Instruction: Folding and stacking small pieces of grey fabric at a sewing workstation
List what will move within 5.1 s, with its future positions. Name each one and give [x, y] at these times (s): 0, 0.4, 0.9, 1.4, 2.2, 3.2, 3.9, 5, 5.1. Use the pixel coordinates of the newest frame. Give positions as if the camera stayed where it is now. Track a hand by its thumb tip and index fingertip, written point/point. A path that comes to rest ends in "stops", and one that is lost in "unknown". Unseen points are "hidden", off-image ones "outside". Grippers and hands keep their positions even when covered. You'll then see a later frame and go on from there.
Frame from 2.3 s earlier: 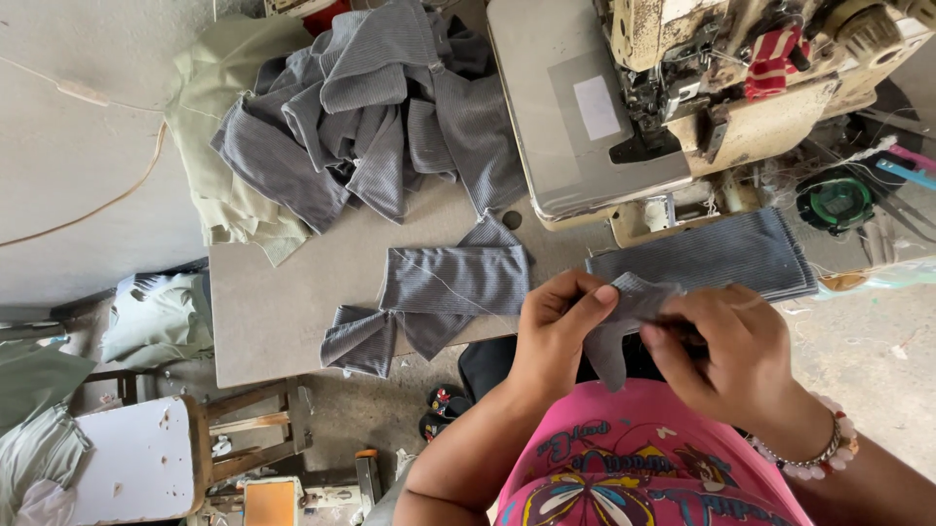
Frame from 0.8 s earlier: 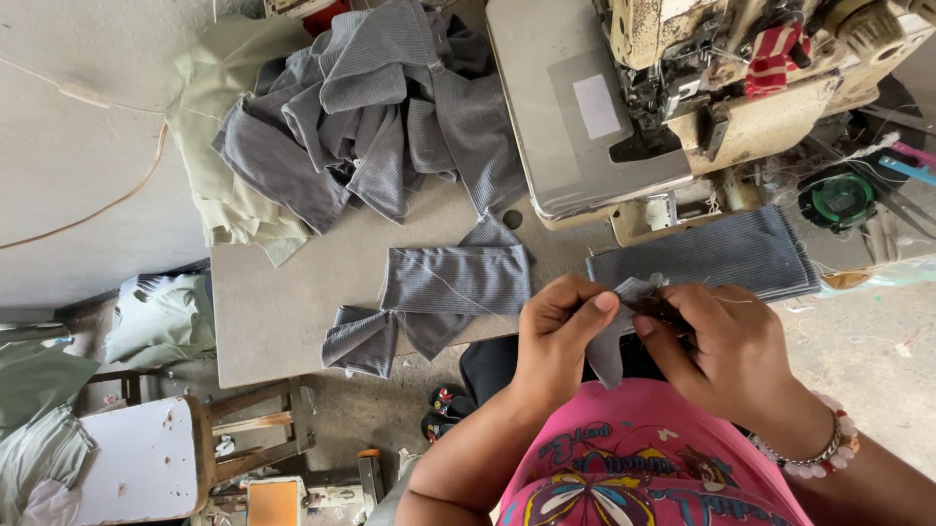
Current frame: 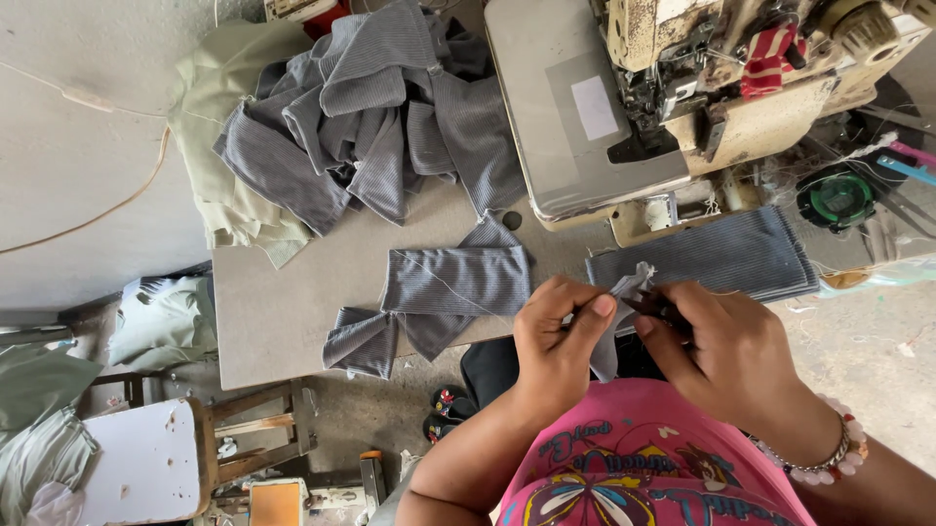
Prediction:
black thread snips: [661, 310] [664, 317] [713, 296] [669, 303] [668, 308] [669, 312] [689, 331] [670, 306] [670, 306]
right hand: [648, 320]/[661, 302] [642, 328]/[655, 312] [663, 299]/[669, 288] [656, 309]/[668, 293] [654, 311]/[665, 294] [652, 319]/[665, 301] [667, 337]/[692, 311] [657, 312]/[674, 301] [656, 312]/[672, 300]

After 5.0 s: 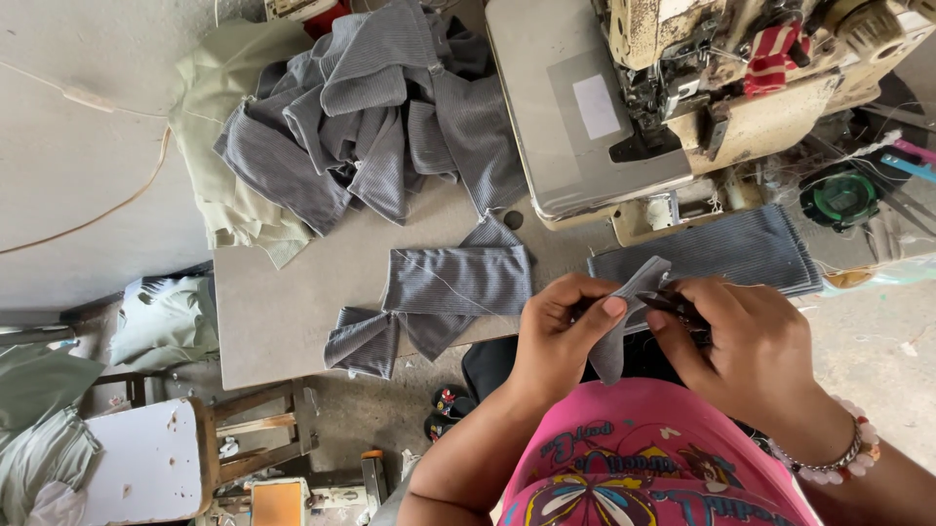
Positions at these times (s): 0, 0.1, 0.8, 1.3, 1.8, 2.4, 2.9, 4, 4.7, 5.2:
black thread snips: [671, 305] [671, 305] [707, 338] [673, 308] [680, 320] [672, 309] [678, 313] [676, 307] [677, 309] [681, 319]
right hand: [658, 312]/[675, 301] [658, 312]/[674, 299] [673, 343]/[685, 325] [655, 313]/[672, 304] [653, 323]/[671, 316] [656, 316]/[671, 306] [655, 322]/[671, 313] [657, 312]/[672, 300] [659, 316]/[672, 304] [653, 324]/[664, 307]

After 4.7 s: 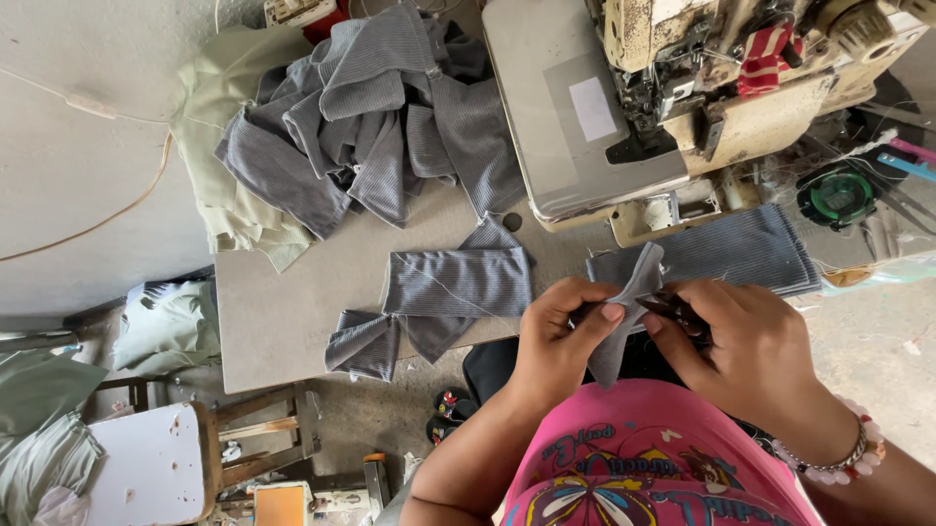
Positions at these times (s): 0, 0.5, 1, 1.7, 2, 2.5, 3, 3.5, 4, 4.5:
black thread snips: [674, 308] [679, 318] [675, 307] [670, 305] [687, 324] [679, 311] [674, 309] [728, 350] [700, 329] [676, 311]
right hand: [656, 316]/[670, 303] [650, 324]/[661, 307] [653, 316]/[670, 302] [649, 313]/[668, 301] [652, 328]/[675, 319] [657, 318]/[677, 309] [653, 316]/[672, 305] [687, 341]/[724, 320] [681, 291]/[702, 262] [657, 314]/[671, 303]

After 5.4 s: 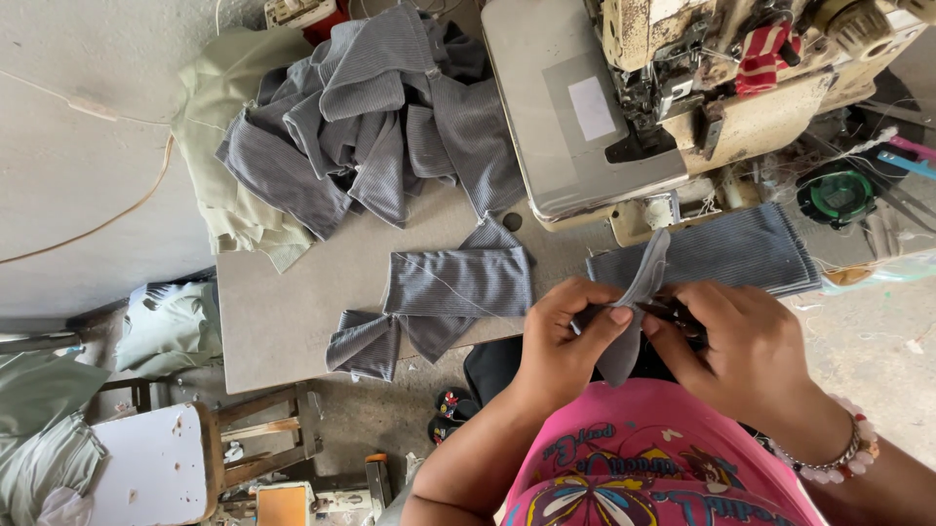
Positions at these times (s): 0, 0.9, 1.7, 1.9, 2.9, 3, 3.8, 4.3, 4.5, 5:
small grey ribbed fabric piece: [636, 305] [645, 317] [633, 322] [633, 321] [648, 333] [654, 342] [648, 320] [640, 328] [642, 320] [633, 321]
black thread snips: [674, 314] [719, 289] [680, 315] [679, 317] [689, 349] [693, 361] [715, 349] [698, 329] [691, 348] [773, 310]
left hand: [623, 308]/[624, 304] [632, 305]/[632, 316] [619, 303]/[625, 302] [619, 306]/[623, 303] [639, 320]/[634, 325] [647, 323]/[641, 329] [628, 294]/[627, 304] [627, 297]/[628, 308] [628, 300]/[631, 307] [620, 298]/[619, 307]
right hand: [654, 317]/[668, 306] [671, 309]/[660, 246] [665, 318]/[682, 308] [664, 318]/[680, 310] [659, 343]/[683, 336] [665, 361]/[683, 349] [672, 355]/[670, 370] [673, 306]/[665, 295] [662, 327]/[655, 328] [699, 321]/[696, 316]

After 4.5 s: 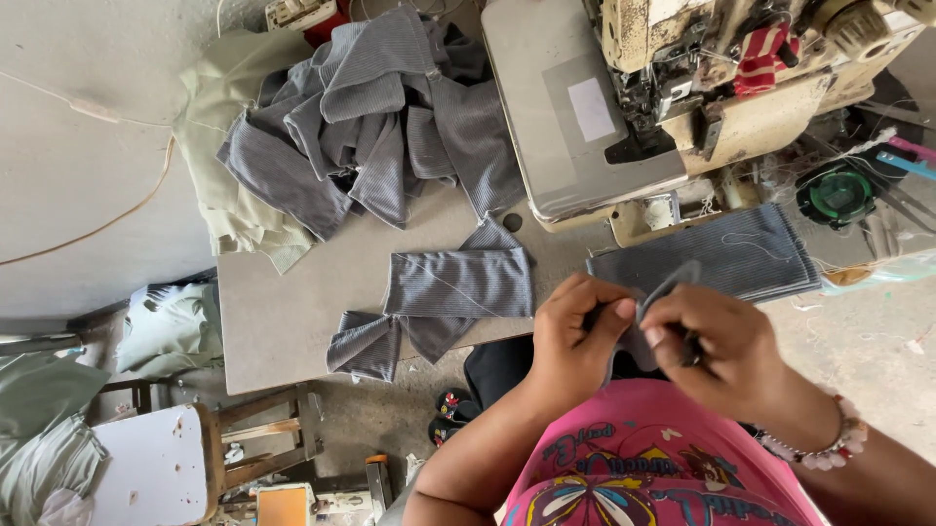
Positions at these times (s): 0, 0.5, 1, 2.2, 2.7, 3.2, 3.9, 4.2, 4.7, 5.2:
small grey ribbed fabric piece: [642, 321] [632, 322] [628, 305] [620, 310] [644, 314] [631, 306] [627, 342] [620, 326] [621, 319] [624, 315]
black thread snips: [690, 349] [771, 311] [735, 311] [658, 314] [679, 339] [691, 378] [705, 295] [666, 318] [659, 313] [659, 313]
left hand: [628, 302]/[630, 309] [620, 300]/[619, 308] [611, 297]/[614, 301] [611, 300]/[614, 311] [630, 313]/[629, 334] [607, 284]/[611, 291] [623, 318]/[620, 321] [607, 303]/[609, 312] stops
right hand: [662, 329]/[654, 330] [699, 323]/[695, 318] [678, 304]/[702, 258] [642, 310]/[663, 307] [650, 332]/[673, 327] [643, 369]/[668, 354] [661, 305]/[681, 280] [650, 325]/[673, 309] [643, 319]/[672, 320] [641, 315]/[670, 315]

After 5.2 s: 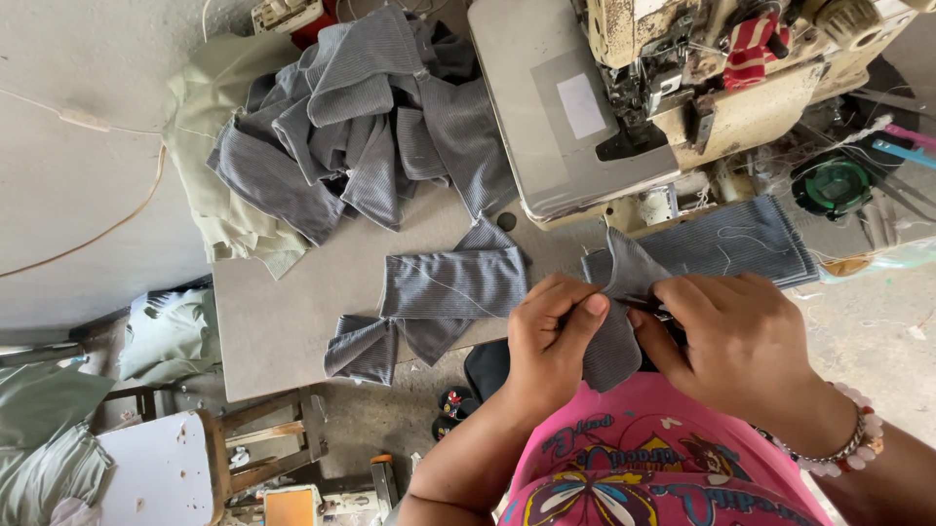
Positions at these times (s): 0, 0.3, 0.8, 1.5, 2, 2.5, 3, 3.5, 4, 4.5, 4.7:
small grey ribbed fabric piece: [619, 311] [624, 312] [624, 320] [618, 314] [620, 315] [627, 312] [636, 315] [629, 314] [631, 309] [632, 295] [625, 341]
black thread snips: [654, 308] [659, 326] [676, 307] [660, 310] [655, 311] [663, 321] [665, 344] [663, 318] [666, 316] [662, 407] [675, 297]
left hand: [599, 296]/[604, 311] [607, 302]/[609, 323] [605, 299]/[613, 298] [605, 299]/[606, 304] [605, 301]/[606, 312] [607, 305]/[611, 323] [616, 310]/[621, 325] [614, 305]/[618, 321] [613, 307]/[616, 321] [600, 280]/[601, 289] [624, 304]/[621, 313]
right hand: [636, 311]/[665, 310] [632, 327]/[657, 317] [639, 320]/[636, 258] [648, 316]/[668, 308] [642, 313]/[669, 321] [642, 325]/[659, 314] [647, 335]/[668, 331] [645, 327]/[659, 315] [645, 325]/[657, 314] [635, 400]/[652, 372] [644, 316]/[643, 291]

